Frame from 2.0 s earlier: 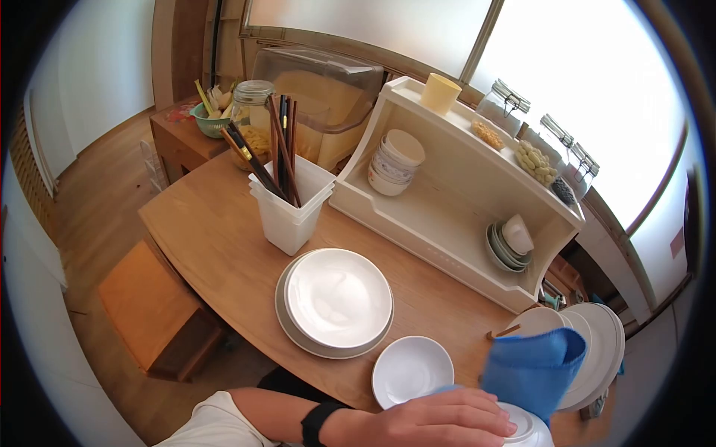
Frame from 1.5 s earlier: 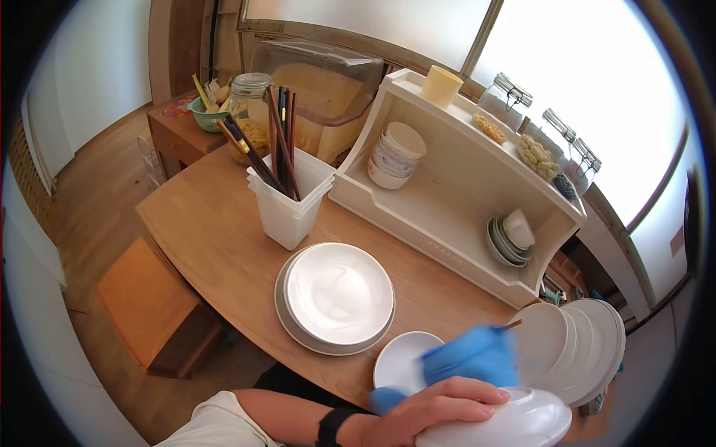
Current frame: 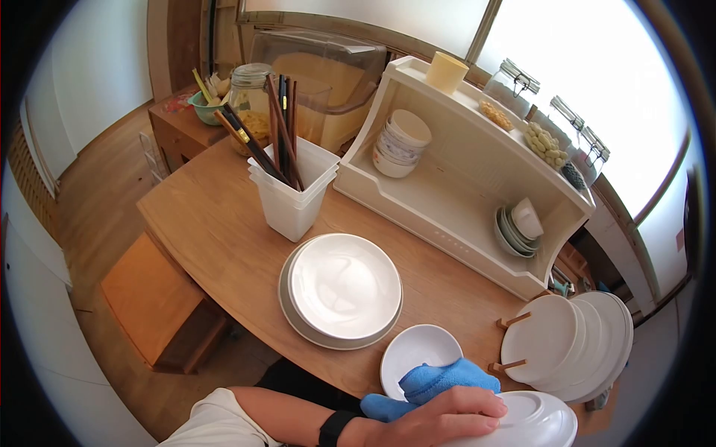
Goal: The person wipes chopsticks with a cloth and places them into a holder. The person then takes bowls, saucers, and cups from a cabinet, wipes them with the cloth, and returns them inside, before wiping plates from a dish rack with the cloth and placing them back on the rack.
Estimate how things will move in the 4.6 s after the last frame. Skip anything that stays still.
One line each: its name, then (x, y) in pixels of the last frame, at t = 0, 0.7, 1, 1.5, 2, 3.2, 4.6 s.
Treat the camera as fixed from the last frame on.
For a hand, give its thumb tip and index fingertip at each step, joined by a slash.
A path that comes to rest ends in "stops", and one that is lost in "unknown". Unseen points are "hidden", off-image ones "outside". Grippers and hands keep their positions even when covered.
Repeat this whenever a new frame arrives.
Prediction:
blue cloth: (442, 382) (489, 418) (490, 419) (482, 416) (478, 409) (478, 386) (507, 372)
shallow white dish: (517, 422) (370, 273) (343, 280) (347, 284) stops
shallow white dish: (421, 360) (421, 360) (421, 360) (421, 360) (421, 360) (442, 418) (492, 414)
left hand: outside/(497, 426) (322, 257)/(321, 218) (307, 252)/(312, 229) (315, 258)/(321, 238) (289, 280)/(293, 269) (441, 431)/(469, 401) (452, 442)/(482, 409)
right hand: (475, 414)/(487, 393) (509, 433)/(514, 412) (504, 432)/(513, 415) (493, 428)/(502, 412) (490, 417)/(495, 407) (471, 407)/(495, 389) (462, 378)/(447, 361)

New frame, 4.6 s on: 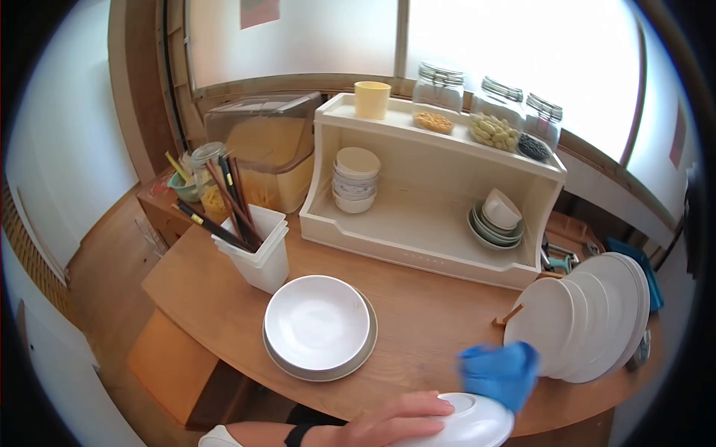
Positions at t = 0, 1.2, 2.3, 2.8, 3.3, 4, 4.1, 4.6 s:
blue cloth: (499, 373) (481, 376) (431, 404) (438, 402) (487, 436) (436, 408) (436, 404) (418, 365)
shallow white dish: (464, 424) (474, 432) (450, 376) (441, 376) (435, 397) (304, 318) stops
left hand: outside/(434, 422) outside (411, 392)/(418, 354) (406, 408)/(412, 362) (377, 403)/(397, 364) (263, 284)/(279, 278) (262, 285)/(279, 280) (265, 287)/(284, 284)
right hand: (448, 389)/(433, 375) (431, 396)/(433, 373) (431, 411)/(445, 395) (429, 398)/(435, 379) (437, 435)/(442, 410) (467, 386)/(486, 364) (466, 380)/(483, 356) (425, 340)/(440, 326)

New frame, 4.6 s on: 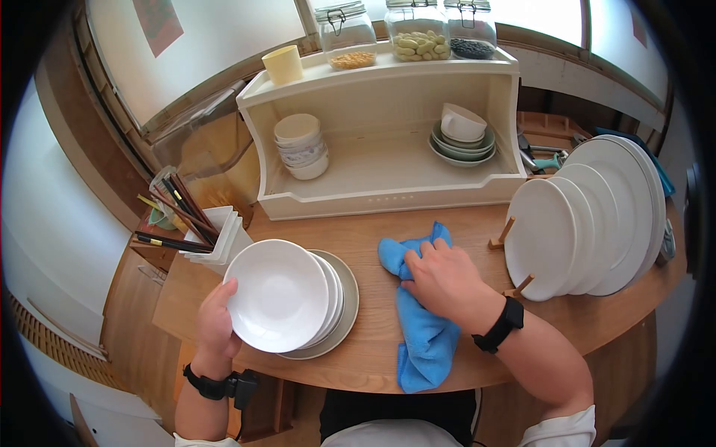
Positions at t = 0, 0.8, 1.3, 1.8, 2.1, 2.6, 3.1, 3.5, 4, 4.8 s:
blue cloth: (423, 313) (421, 293) stops
shallow white dish: (276, 295) (283, 293) (285, 299) (284, 299) (291, 299) (316, 181) (366, 130) (366, 133) stops
stack of white and grey plates: (311, 307) (311, 307) (311, 307) (307, 317) (312, 317) (344, 220) (379, 165) (378, 164) (380, 163) (372, 161)
left hand: (230, 280)/(251, 271) (241, 284)/(254, 267) (240, 286)/(253, 269) (231, 310)/(259, 301) (246, 306)/(267, 294) (261, 183)/(292, 186) (330, 125)/(344, 137) (338, 129)/(351, 140) (340, 134)/(342, 149) (408, 267)/(412, 253)
right hand: (411, 285)/(422, 266) (327, 298)/(330, 267) (319, 284)/(332, 260) (304, 285)/(322, 269) (307, 287)/(322, 269) (333, 158)/(353, 173) (373, 124)/(390, 138) (371, 129)/(385, 139) (384, 123)/(397, 138) (415, 168)/(432, 165)

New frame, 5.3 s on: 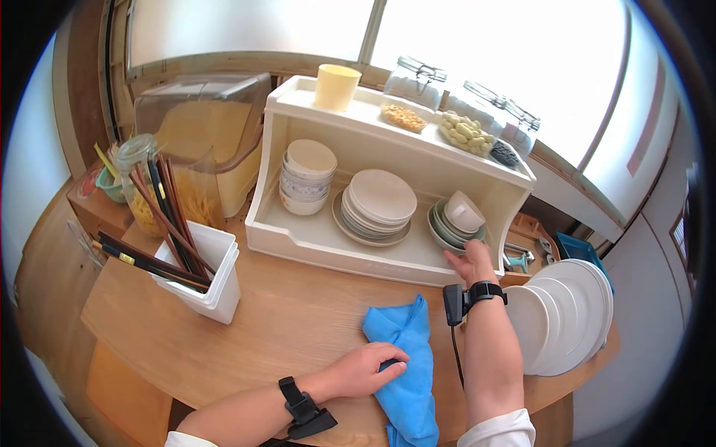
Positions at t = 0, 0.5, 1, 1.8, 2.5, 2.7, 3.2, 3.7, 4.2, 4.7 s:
blue cloth: (407, 371) (407, 371) (407, 371) (407, 371) (407, 371) (407, 371) (407, 371) (438, 357) (414, 364) (417, 392)
white cup with handle: (464, 212) (463, 211) (465, 211) (456, 233) (334, 295) (328, 295) (332, 302) (342, 305) (415, 408) (427, 420)
stack of green bowls: (453, 230) (454, 228) (456, 229) (440, 257) (327, 318) (323, 319) (321, 309) stops
small cream bowl: (456, 222) (457, 221) (458, 220) (447, 246) (328, 315) (324, 314) (323, 302) stops
left hand: (403, 368)/(406, 360) (401, 362)/(402, 360) (401, 361)/(404, 358) (382, 325)/(383, 312) (280, 297)/(286, 291) (278, 294)/(286, 290) (304, 320)/(292, 309) (310, 324)/(312, 325) (388, 424)/(379, 421) (405, 441)/(378, 439)
right hand: (464, 246)/(464, 236) (461, 244)/(459, 237) (461, 246)/(460, 235) (459, 289)/(451, 278) (349, 347)/(343, 317) (344, 347)/(338, 314) (377, 357)/(376, 330) (440, 401)/(438, 370) (434, 425)/(438, 398) (403, 437)/(391, 425)

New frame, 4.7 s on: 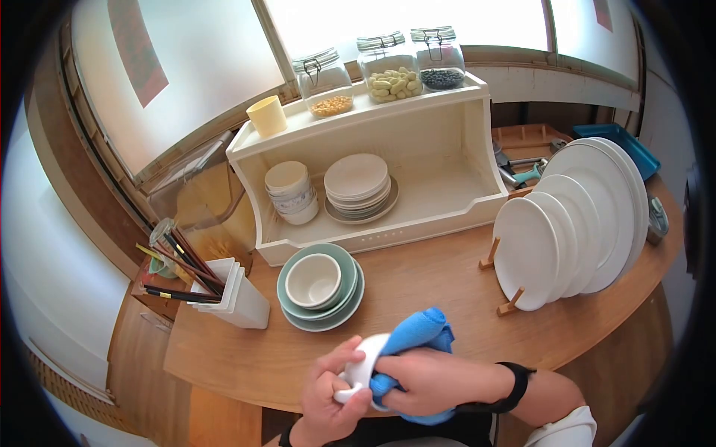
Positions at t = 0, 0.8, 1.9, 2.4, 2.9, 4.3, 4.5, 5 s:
blue cloth: (416, 346) (366, 328) (384, 346) (488, 283) (427, 280) (450, 307) (427, 332) (419, 324)
white cup with handle: (369, 367) (381, 405) (382, 405) (362, 404) (340, 402) (368, 381) (356, 369) (378, 400)
left hand: (374, 395)/(351, 393) (405, 426)/(390, 411) outside outside/(357, 421) (383, 439)/(322, 407) (375, 407)/(346, 351) (378, 404)/(327, 354) (397, 436)/(368, 373)
right hand: (388, 393)/(377, 382) (412, 385)/(396, 352) (427, 361)/(399, 367) (417, 345)/(399, 341) (440, 325)/(430, 306) (439, 366)/(439, 336) (437, 354)/(420, 346) (403, 389)/(414, 355)

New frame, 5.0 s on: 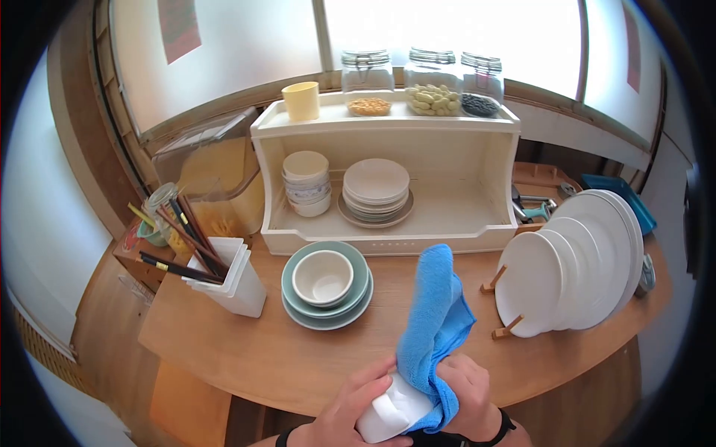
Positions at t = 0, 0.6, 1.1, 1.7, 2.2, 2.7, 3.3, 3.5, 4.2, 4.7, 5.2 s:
blue cloth: (433, 335) (441, 343) (400, 350) (445, 352) (434, 372) (419, 380) (443, 361) (443, 360) (442, 359) (446, 362) (449, 362)
white cup with handle: (394, 407) (413, 410) (411, 393) (391, 371) (389, 375) (299, 381) (273, 352) (272, 347) (272, 347) (281, 348) (281, 348)
left hand: (405, 443)/(390, 379) outside/(399, 427) (406, 435)/(392, 401) (398, 405)/(374, 357) (395, 414)/(377, 362) (271, 377)/(273, 354) (245, 343)/(256, 340) (244, 338)/(257, 339) (250, 340)/(257, 337) (313, 266)/(302, 248) (309, 261)/(305, 251)
right hand: (409, 397)/(427, 365) (415, 402)/(424, 366) (411, 391)/(410, 369) (414, 393)/(420, 371) (393, 407)/(380, 387) (442, 416)/(443, 385) (461, 392)/(471, 367) (463, 390)/(472, 366) (457, 396)/(469, 367) (459, 398)/(471, 369) (461, 400)/(474, 368)

